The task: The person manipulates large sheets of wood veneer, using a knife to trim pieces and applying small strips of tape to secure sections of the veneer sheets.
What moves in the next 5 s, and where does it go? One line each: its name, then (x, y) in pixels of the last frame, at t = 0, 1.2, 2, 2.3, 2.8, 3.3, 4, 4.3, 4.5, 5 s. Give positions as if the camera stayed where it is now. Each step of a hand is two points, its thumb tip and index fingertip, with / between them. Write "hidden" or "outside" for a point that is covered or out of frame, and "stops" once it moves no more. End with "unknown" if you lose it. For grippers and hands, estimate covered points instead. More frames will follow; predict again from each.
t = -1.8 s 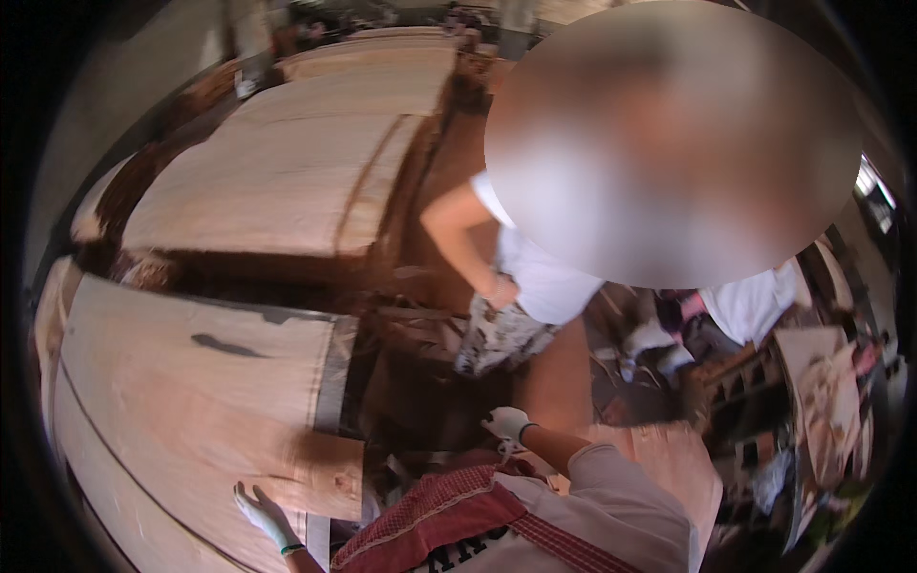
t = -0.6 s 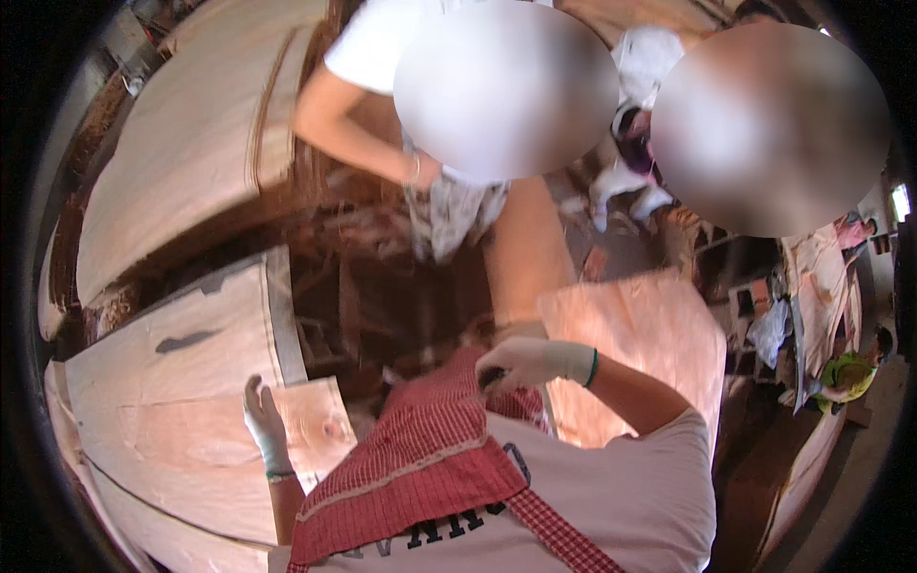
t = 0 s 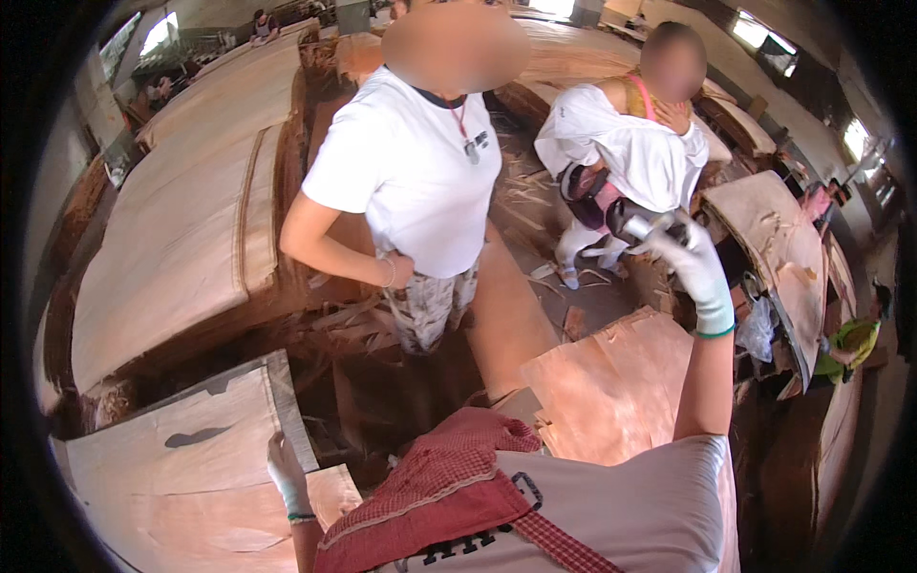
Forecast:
black utility knife: (662, 236) (444, 337) (470, 333) (461, 325) (416, 365) (397, 379) (443, 366) (437, 380) stops
left hand: (286, 442)/(284, 433) (349, 412)/(346, 402) (426, 410)/(417, 400) (430, 410)/(423, 402) (424, 380)/(424, 367) (415, 399)/(415, 395) (406, 420)/(401, 415) (410, 406)/(408, 399) (415, 410)/(413, 403) (391, 376)/(394, 368)
right hand: (656, 238)/(655, 237) (432, 344)/(432, 342) (463, 339)/(465, 339) (450, 333)/(444, 336) (416, 345)/(409, 355) (390, 365)/(386, 372) (435, 373)/(435, 371) (438, 386)/(441, 385) (436, 399)/(432, 396) (444, 384)/(438, 378)

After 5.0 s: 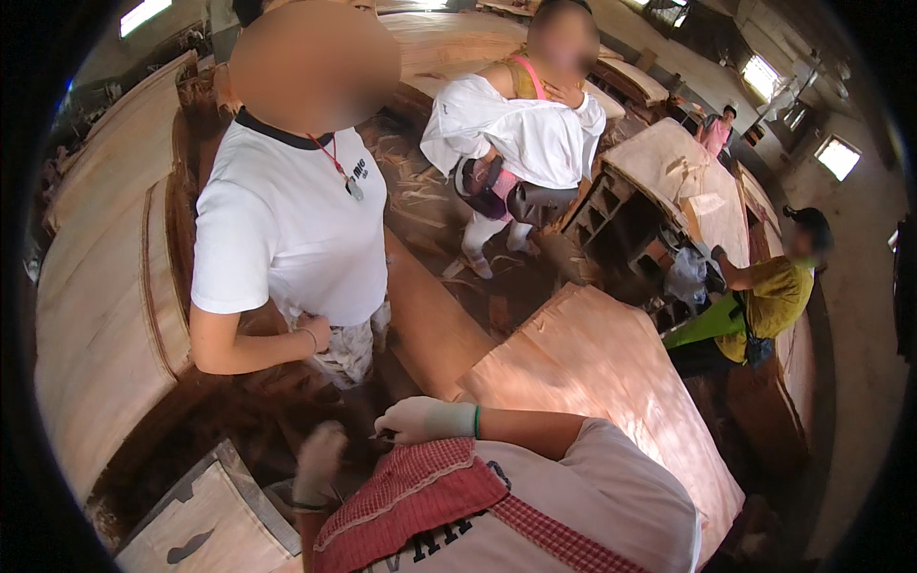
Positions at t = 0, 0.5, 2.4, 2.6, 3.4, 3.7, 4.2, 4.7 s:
black utility knife: (384, 435) hidden (365, 411) (347, 361) (180, 331) (135, 381) (140, 504) (184, 565)
left hand: (339, 443)/(339, 433) (332, 167)/(346, 110) unknown
right hand: (392, 440)/(384, 434) (396, 450)/(392, 441) (373, 416)/(367, 412) (350, 366)/(346, 365) (184, 342)/(189, 347) (141, 388)/(146, 391) (145, 510)/(150, 509) outside

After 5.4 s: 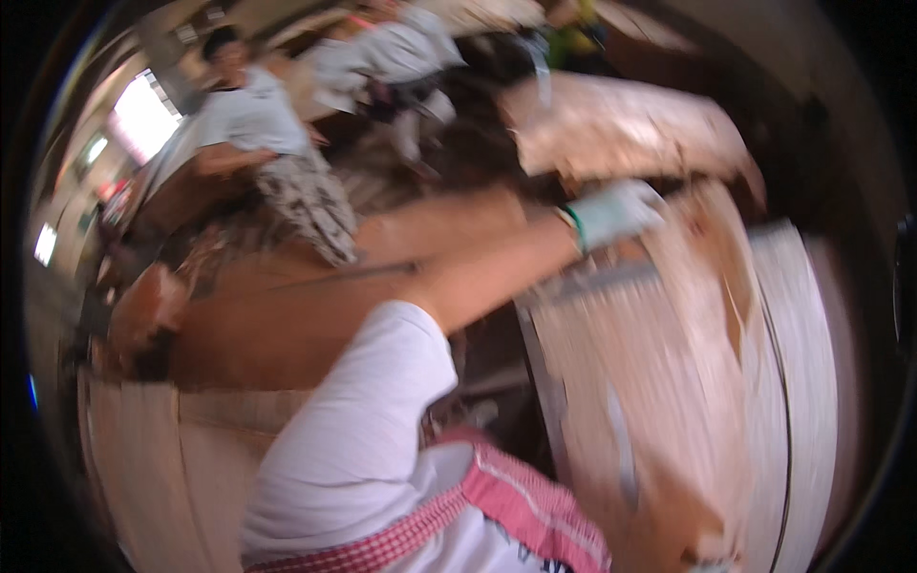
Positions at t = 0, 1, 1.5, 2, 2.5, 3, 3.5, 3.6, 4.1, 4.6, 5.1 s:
long cracked wood veneer strip: (709, 401) (695, 489) (687, 430) (763, 387) (656, 416) (626, 460) (620, 470) (619, 468) (626, 472) (624, 490) (595, 471)
black utility knife: hidden (650, 531) (717, 357) (691, 525) outside outside outside outside outside hidden hidden
left hand: (656, 222)/(658, 211) (570, 274)/(574, 260) (629, 319)/(657, 305) (660, 283)/(688, 301) (622, 367)/(610, 371) (562, 356)/(555, 362) (546, 372)/(539, 377) (551, 371)/(544, 377) (565, 365)/(559, 371) (608, 350)/(601, 357) (550, 333)/(543, 339)
right hand: (732, 548)/(728, 546) (638, 525)/(655, 528) (752, 283)/(749, 287) unknown

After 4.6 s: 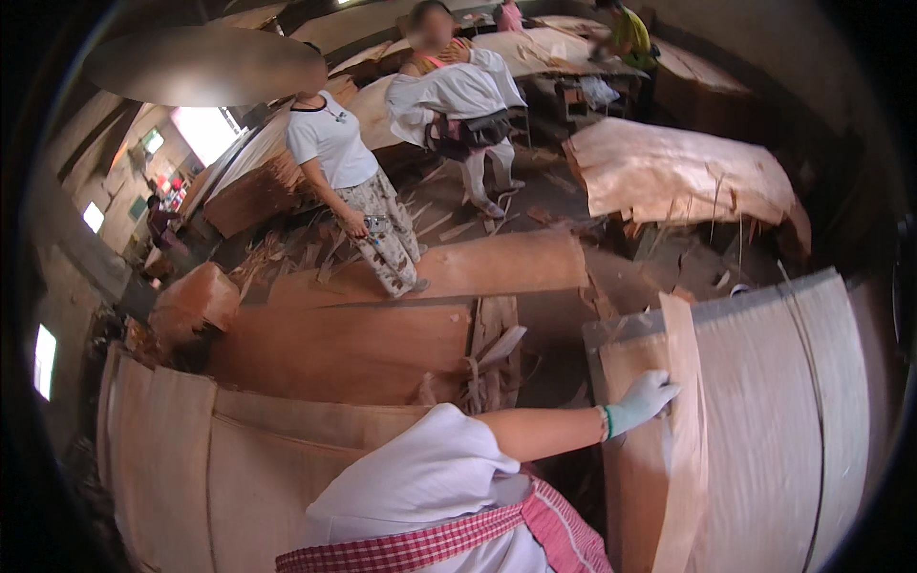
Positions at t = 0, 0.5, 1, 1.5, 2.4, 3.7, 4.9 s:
long cracked wood veneer strip: (681, 516) (658, 496) (664, 502) (664, 498) (665, 491) (672, 508) (679, 332)
black utility knife: hidden hidden hidden hidden outside outside (848, 446)
left hand: (675, 387)/(668, 393) (617, 371)/(610, 377) (650, 360)/(642, 365) (674, 350)/(664, 350) (615, 354)/(610, 354) (639, 362)/(636, 365) (719, 178)/(732, 190)

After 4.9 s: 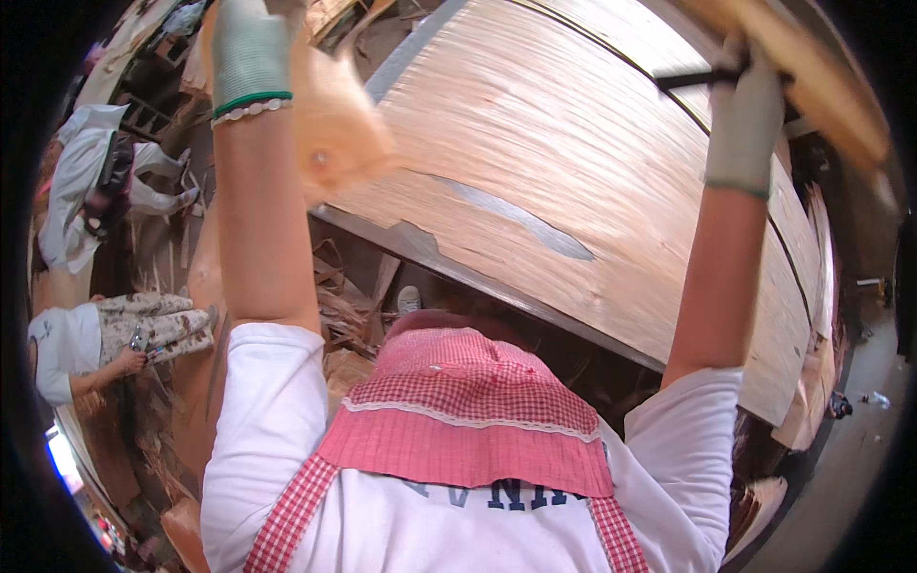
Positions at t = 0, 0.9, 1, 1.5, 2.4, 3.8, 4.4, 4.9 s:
long cracked wood veneer strip: (344, 122) (493, 218) (436, 198) (487, 269) (420, 218) (457, 248) (302, 201) (302, 201)
black utility knife: (714, 77) (591, 330) (572, 316) (585, 323) (606, 335) hidden hidden hidden
left hand: outside (365, 186)/(361, 187) (342, 177)/(343, 183) (346, 118)/(330, 119) (333, 171)/(320, 173) (406, 206)/(401, 204) (433, 198)/(418, 176) (411, 206)/(404, 193)
right hand: (762, 38)/(758, 33) (613, 300)/(610, 304) (602, 281)/(597, 285) (597, 309)/(605, 307) (622, 311)/(619, 318) (592, 296)/(587, 303) (436, 186)/(442, 197) (421, 194)/(430, 195)

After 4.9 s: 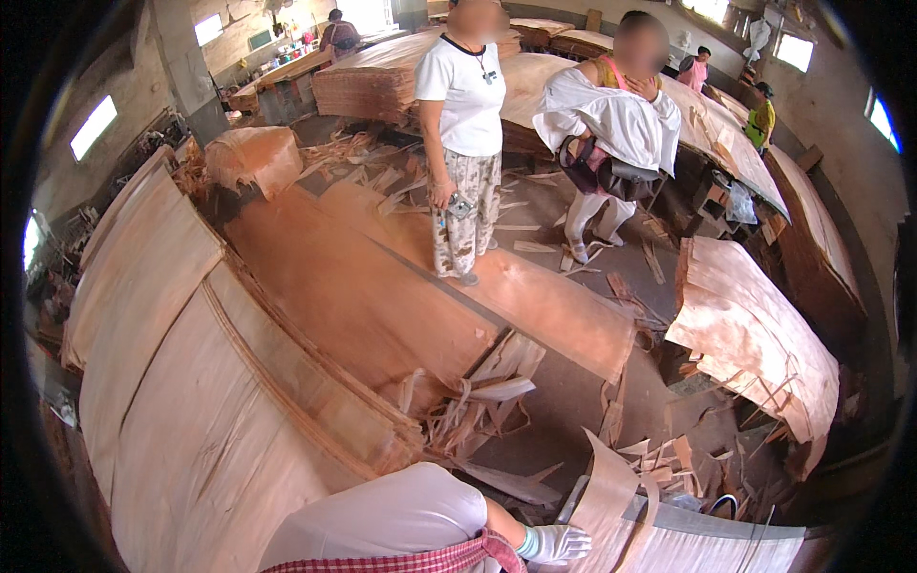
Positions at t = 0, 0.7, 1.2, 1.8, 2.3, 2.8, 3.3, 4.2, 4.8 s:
black utility knife: hidden hidden outside outside outside outside (611, 536) (601, 549) (601, 549)
left hand: (566, 565)/(577, 556) (568, 561)/(587, 551) (567, 561)/(587, 551) (577, 552)/(580, 548) (590, 541)/(592, 540) (596, 534)/(607, 528) (594, 533)/(605, 524) (595, 525)/(610, 513) (595, 523)/(611, 512)
right hand: (576, 571)/(574, 572) outside outside outside outside outside (605, 535)/(613, 532) (616, 539)/(605, 542) (616, 538)/(606, 541)

